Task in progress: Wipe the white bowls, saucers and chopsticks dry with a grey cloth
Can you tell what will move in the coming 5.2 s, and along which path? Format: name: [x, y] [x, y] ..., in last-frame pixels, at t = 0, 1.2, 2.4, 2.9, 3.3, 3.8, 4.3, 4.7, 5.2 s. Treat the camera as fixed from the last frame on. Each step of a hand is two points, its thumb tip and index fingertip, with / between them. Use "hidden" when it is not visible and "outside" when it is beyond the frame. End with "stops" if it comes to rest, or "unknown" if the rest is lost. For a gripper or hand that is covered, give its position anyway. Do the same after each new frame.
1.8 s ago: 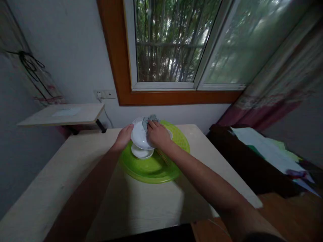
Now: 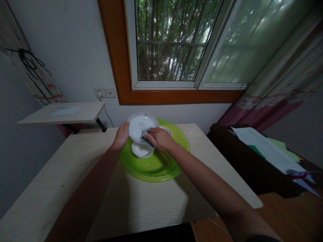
grey cloth: [148, 136] [149, 132] [150, 130] [139, 132] [145, 124] [148, 130] [140, 131] [149, 123] [140, 135]
right hand: [145, 135]/[149, 138] [146, 134]/[152, 137] [147, 134]/[151, 136] [140, 144]/[134, 138] [146, 134]/[144, 124] [150, 137]/[147, 134] [142, 141]/[135, 135] [152, 131]/[149, 125] [148, 142]/[141, 140]

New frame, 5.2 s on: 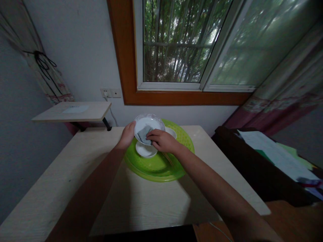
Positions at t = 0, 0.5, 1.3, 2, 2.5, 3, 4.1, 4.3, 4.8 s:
grey cloth: [145, 134] [146, 126] [141, 134] [156, 135] [152, 139] [158, 132] [157, 121] [159, 131] [142, 138]
right hand: [153, 142]/[146, 140] [151, 135]/[144, 128] [149, 143]/[139, 141] [160, 138]/[159, 139] [156, 144]/[153, 145] [161, 138]/[160, 139] [160, 130]/[157, 127] [164, 137]/[162, 138] [147, 144]/[140, 144]

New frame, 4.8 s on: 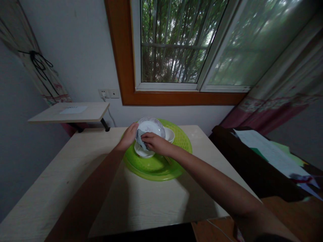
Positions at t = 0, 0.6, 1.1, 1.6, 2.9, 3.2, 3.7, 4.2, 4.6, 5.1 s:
grey cloth: [141, 138] [156, 126] [147, 143] [144, 126] [141, 130] [148, 125] [156, 138] [141, 134] [151, 124] [151, 140]
right hand: [146, 144]/[139, 144] [159, 131]/[157, 130] [153, 148]/[146, 148] [147, 130]/[143, 126] [142, 132]/[139, 132] [150, 126]/[147, 125] [160, 142]/[158, 143] [141, 137]/[139, 137] [154, 125]/[150, 123] [154, 146]/[151, 145]

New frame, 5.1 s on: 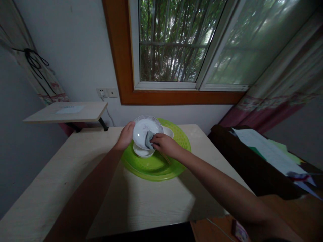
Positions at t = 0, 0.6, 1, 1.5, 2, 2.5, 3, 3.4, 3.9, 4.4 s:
grey cloth: [149, 140] [140, 131] [151, 125] [144, 126] [139, 134] [145, 127] [138, 134] [150, 123] [143, 135] [142, 138]
right hand: [152, 145]/[149, 144] [143, 136]/[138, 135] [153, 129]/[149, 127] [147, 131]/[143, 128] [143, 141]/[136, 140] [148, 132]/[143, 128] [143, 142]/[136, 140] [154, 129]/[150, 124] [147, 140]/[142, 139] [148, 143]/[143, 143]

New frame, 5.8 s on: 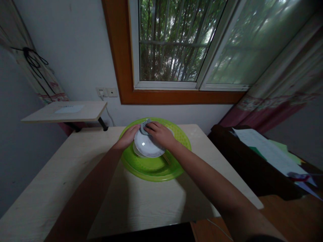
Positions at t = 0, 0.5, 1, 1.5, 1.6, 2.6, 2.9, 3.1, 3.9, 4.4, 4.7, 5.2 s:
white patterned saucer: [150, 140] [145, 132] [149, 133] [149, 137] [148, 135] [149, 137] [149, 140] [149, 137] [146, 132] [149, 136] [148, 137] [143, 129]
grey cloth: [145, 126] [152, 135] [139, 138] [145, 125] [150, 123] [139, 139] [146, 127] [152, 125] [141, 138] [138, 131] [145, 124] [150, 134]
left hand: [140, 125]/[144, 127] [133, 122]/[137, 124] [135, 123]/[138, 126] [138, 124]/[142, 125] [137, 123]/[140, 125] [138, 125]/[141, 127] [139, 126]/[143, 127] [137, 124]/[142, 126] [132, 122]/[136, 125] [136, 125]/[141, 126] [138, 124]/[142, 126] [129, 121]/[132, 124]
right hand: [149, 134]/[143, 129] [154, 137]/[155, 137] [142, 143]/[135, 141] [150, 131]/[144, 125] [154, 129]/[151, 125] [144, 142]/[138, 140] [150, 131]/[145, 126] [155, 128]/[152, 124] [147, 144]/[139, 143] [144, 140]/[135, 135] [150, 131]/[143, 125] [155, 136]/[152, 138]

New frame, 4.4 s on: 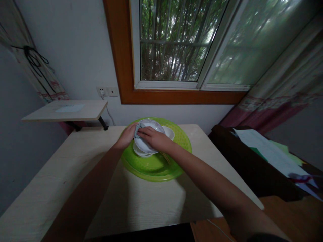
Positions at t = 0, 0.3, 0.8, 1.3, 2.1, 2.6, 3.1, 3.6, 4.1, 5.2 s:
white patterned saucer: [149, 136] [149, 137] [144, 128] [145, 128] [149, 131] [150, 128] [152, 126] [145, 133] [143, 133] [145, 138]
grey cloth: [138, 131] [145, 123] [151, 134] [160, 122] hidden hidden hidden [150, 131] [150, 134] [151, 128]
left hand: [137, 125]/[141, 126] [138, 124]/[142, 125] [129, 121]/[133, 123] [130, 121]/[134, 123] [135, 121]/[138, 124] [135, 121]/[137, 122] [131, 121]/[134, 124] [135, 127]/[138, 124] [136, 131]/[136, 127] [138, 135]/[140, 129]
right hand: [144, 139]/[136, 135] [150, 131]/[144, 125] [156, 136]/[153, 137] [169, 121]/[165, 118] [157, 128]/[157, 131] [160, 124]/[159, 125] [163, 124]/[159, 121] [152, 137]/[149, 134] [154, 140]/[146, 136] [151, 128]/[147, 120]

